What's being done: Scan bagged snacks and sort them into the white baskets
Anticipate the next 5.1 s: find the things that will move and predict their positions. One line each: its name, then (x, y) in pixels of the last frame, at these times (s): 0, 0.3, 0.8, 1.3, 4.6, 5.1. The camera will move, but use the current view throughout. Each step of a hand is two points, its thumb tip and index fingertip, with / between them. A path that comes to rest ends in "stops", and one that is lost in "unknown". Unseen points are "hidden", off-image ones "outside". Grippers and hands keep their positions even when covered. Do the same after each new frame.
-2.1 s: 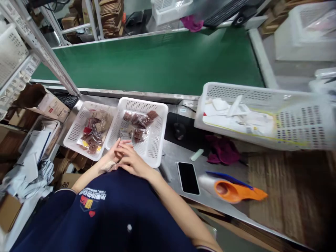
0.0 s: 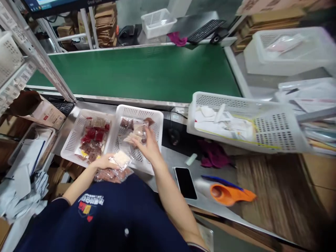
bunch of brown snack bags: (114, 168) (116, 169) (118, 172) (118, 170) (134, 134) (134, 134)
brown snack bag: (139, 131) (143, 123) stops
left hand: (120, 169)/(121, 162) (123, 170)/(123, 158) (122, 178)/(123, 156) (123, 171)/(125, 161) (119, 148)/(128, 157) (109, 132)/(106, 123)
right hand: (132, 139)/(140, 130) (121, 159)/(121, 156) (120, 166)/(121, 164) (130, 155)/(130, 150) (130, 147)/(142, 123) (134, 146)/(145, 132)

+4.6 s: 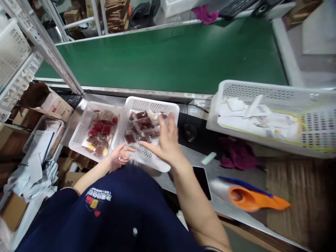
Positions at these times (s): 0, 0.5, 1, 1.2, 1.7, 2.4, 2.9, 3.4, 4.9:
bunch of red snack bags: (102, 127) (98, 126) (105, 126) (106, 126) (103, 137) (120, 162) (119, 165) (121, 163) (123, 162)
red snack bag: hidden hidden hidden hidden hidden hidden (138, 152) (153, 128) hidden
left hand: (126, 143)/(136, 152) (116, 126)/(114, 117) (111, 124)/(110, 117) (104, 123)/(103, 117) (105, 135)/(108, 129) (121, 163)/(128, 157) (125, 165)/(132, 160) (126, 165)/(133, 161) unknown
right hand: (138, 143)/(153, 118) (143, 142)/(157, 127) (145, 151)/(149, 137) (147, 152)/(147, 140) (136, 146)/(135, 138) (135, 166)/(134, 150) (145, 152)/(148, 162) (138, 143)/(139, 141) (136, 153)/(133, 144)

